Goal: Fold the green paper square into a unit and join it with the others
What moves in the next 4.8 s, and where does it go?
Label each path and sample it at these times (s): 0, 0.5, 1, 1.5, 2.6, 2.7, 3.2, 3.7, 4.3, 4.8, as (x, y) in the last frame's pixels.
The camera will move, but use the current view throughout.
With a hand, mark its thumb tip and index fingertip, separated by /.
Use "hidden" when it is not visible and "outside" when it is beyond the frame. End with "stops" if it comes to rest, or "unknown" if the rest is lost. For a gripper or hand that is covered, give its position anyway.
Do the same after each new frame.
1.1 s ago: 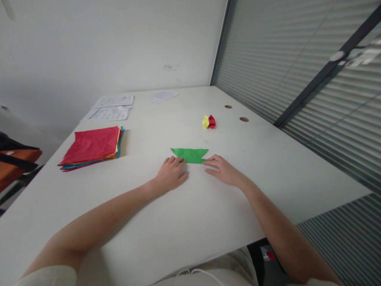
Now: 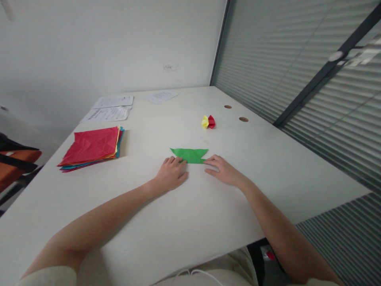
left hand: (187, 173)/(187, 164) (187, 173)/(187, 164) (186, 173)/(187, 160) (186, 171)/(181, 165) (189, 176)/(192, 166) (189, 176)/(192, 166) (189, 176)/(194, 169) (190, 176)/(195, 172) stops
right hand: (206, 170)/(201, 163) (193, 175)/(192, 163) (202, 168)/(201, 163) (200, 171)/(199, 162) (200, 170)/(200, 167) (199, 171)/(197, 167) (200, 169)/(196, 171) (197, 167)/(195, 171) (197, 168)/(195, 168) (197, 166)/(197, 167)

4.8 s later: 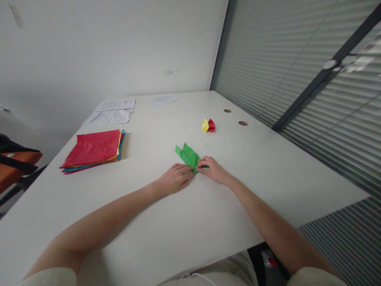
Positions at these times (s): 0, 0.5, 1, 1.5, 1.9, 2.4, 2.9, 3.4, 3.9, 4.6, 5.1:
folded green paper: (189, 157) (189, 158) (189, 157) (189, 157) (189, 157) (189, 157) (189, 157) (189, 157) (189, 157) (186, 156) (177, 158)
right hand: (197, 169)/(196, 170) (195, 169)/(197, 170) (195, 169)/(197, 170) (195, 169)/(197, 169) (196, 168)/(197, 169) (195, 167)/(197, 169) (195, 168)/(197, 170) (196, 167)/(198, 170) (194, 167)/(198, 169) (200, 171)/(193, 172) (197, 165)/(193, 163)

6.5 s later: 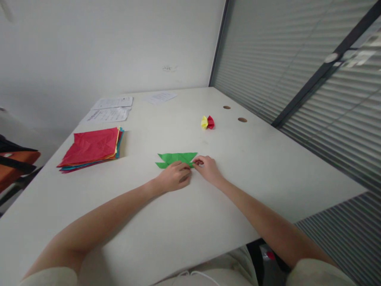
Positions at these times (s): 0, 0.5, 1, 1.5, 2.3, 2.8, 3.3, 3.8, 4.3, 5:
right hand: (193, 164)/(192, 164) (193, 166)/(191, 165) (193, 167)/(190, 167) (193, 169)/(188, 171) (193, 169)/(189, 171) (194, 170)/(189, 172) (195, 172)/(189, 171) (196, 174)/(191, 171) (199, 168)/(192, 168) (199, 168)/(194, 169)

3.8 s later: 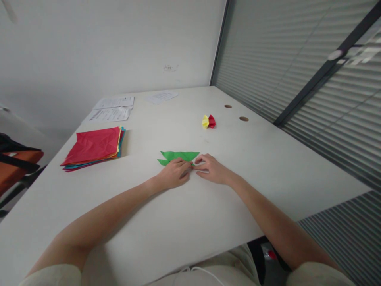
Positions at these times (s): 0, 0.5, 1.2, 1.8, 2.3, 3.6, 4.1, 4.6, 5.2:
folded green paper: (178, 156) (178, 156) (178, 157) (178, 157) (178, 156) (177, 155) (177, 154) (172, 149) (172, 149)
left hand: (189, 174)/(192, 169) (189, 175)/(194, 170) (188, 174)/(194, 170) (189, 174)/(194, 170) (189, 174)/(194, 170) (189, 174)/(193, 168) (188, 174)/(193, 164) (186, 170)/(188, 156) (186, 170)/(188, 156)
right hand: (197, 172)/(192, 170) (200, 167)/(193, 167) (201, 167)/(195, 167) (201, 165)/(193, 166) (200, 168)/(193, 168) (199, 166)/(190, 166) (198, 166)/(190, 164) (190, 161)/(183, 156) (188, 157)/(185, 153)

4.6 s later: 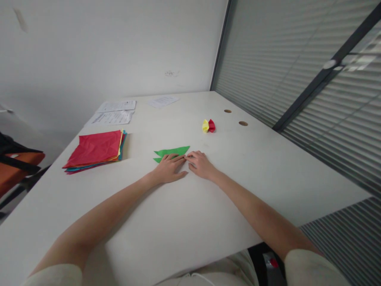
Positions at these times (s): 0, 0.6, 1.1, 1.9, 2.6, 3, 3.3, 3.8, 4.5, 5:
folded green paper: (172, 153) (172, 152) (171, 152) (183, 152) (188, 152) (184, 152) (180, 152) (176, 154) stops
left hand: (186, 173)/(188, 159) (186, 174)/(188, 160) (185, 173)/(188, 159) (181, 166)/(184, 156) (181, 168)/(184, 167) (182, 167)/(184, 167) (185, 169)/(185, 166) (186, 173)/(189, 166) stops
right hand: (190, 164)/(183, 160) (188, 161)/(185, 157) (187, 162)/(186, 160) (198, 156)/(196, 158) (204, 154)/(202, 149) (185, 169)/(183, 166) (186, 167)/(184, 168) (189, 163)/(188, 163) (188, 162)/(191, 163) (186, 161)/(190, 163)

